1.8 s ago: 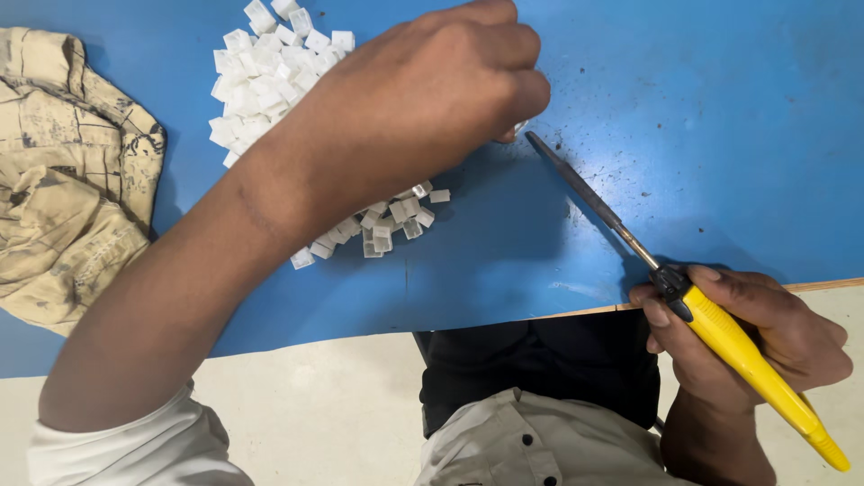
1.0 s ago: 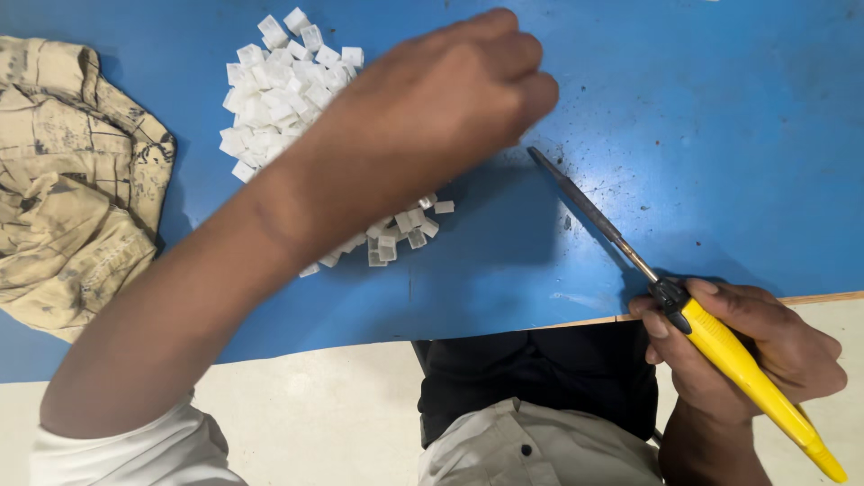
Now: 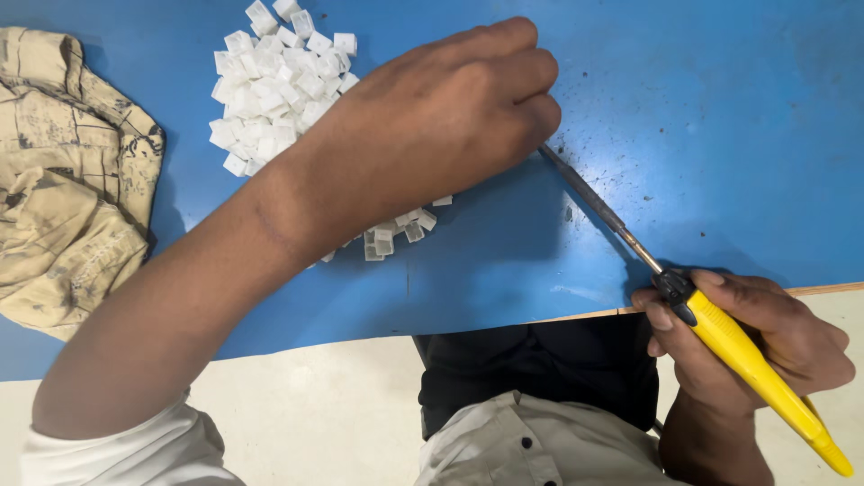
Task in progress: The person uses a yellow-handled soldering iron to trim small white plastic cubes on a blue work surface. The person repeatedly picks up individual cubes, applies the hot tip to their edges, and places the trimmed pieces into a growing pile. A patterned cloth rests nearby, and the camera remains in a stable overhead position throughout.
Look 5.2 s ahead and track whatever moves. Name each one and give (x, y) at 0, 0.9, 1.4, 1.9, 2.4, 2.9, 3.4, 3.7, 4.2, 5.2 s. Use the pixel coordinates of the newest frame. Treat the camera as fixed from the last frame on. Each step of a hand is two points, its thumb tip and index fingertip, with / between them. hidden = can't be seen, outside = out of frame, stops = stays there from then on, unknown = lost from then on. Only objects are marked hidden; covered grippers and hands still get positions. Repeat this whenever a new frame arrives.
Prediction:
small white plastic cube: (565, 96) (678, 12) (693, 2) stops
small white plastic cube: hidden hidden hidden (519, 126) hidden hidden hidden (516, 128) (562, 98) (694, 10)
left hand: (503, 125)/(497, 123) (483, 173)/(498, 118) (510, 133)/(491, 118) (506, 114)/(499, 112) (505, 132)/(503, 125) (506, 115)/(502, 112) (512, 123)/(547, 111) (496, 128)/(497, 116) (497, 126)/(495, 124) (453, 151)/(464, 108)

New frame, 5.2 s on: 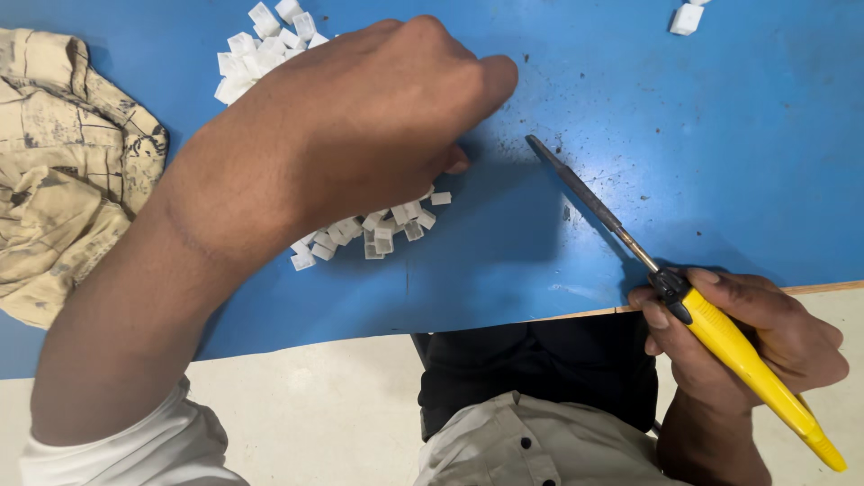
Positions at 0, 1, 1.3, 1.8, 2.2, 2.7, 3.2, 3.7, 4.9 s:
small white plastic cube: hidden hidden hidden (512, 128) (510, 128) (556, 104) (609, 77) (672, 44) (672, 44)
left hand: (450, 154)/(460, 110) (501, 122)/(492, 123) (497, 118)/(495, 114) (495, 120)/(527, 103) (494, 130)/(493, 115) (495, 130)/(491, 130) (500, 113)/(500, 112) (457, 200)/(443, 153) (492, 131)/(490, 127)

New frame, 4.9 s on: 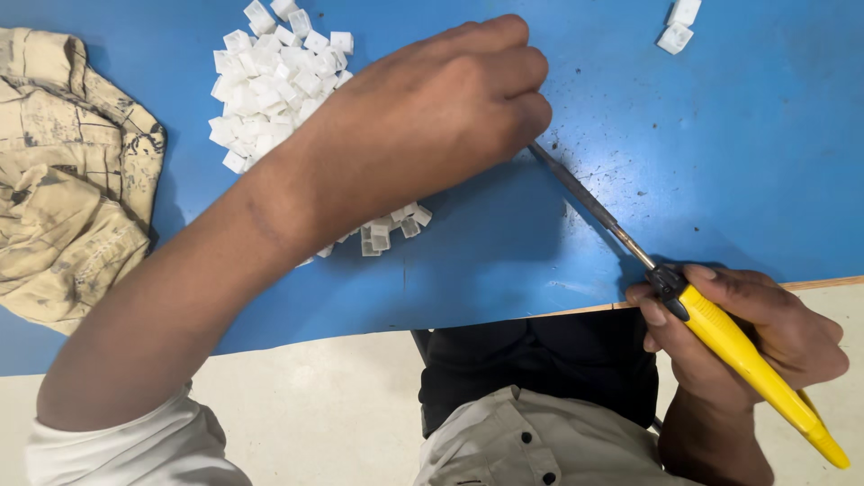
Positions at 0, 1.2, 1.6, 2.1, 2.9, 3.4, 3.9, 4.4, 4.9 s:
small white plastic cube: hidden hidden hidden hidden hidden (465, 139) (498, 128) hidden hidden
left hand: (494, 131)/(492, 127) (502, 136)/(504, 117) (491, 119)/(486, 121) (494, 118)/(493, 119) (478, 143)/(490, 85) (460, 142)/(454, 133) (479, 129)/(483, 120) (490, 135)/(482, 131) (496, 124)/(494, 123)
right hand: (652, 288)/(696, 271) (652, 292)/(692, 275) (652, 294)/(693, 272) (652, 289)/(701, 274) (658, 292)/(702, 279) (679, 293)/(644, 290) (651, 299)/(696, 282) (647, 290)/(697, 275) (651, 290)/(685, 277)

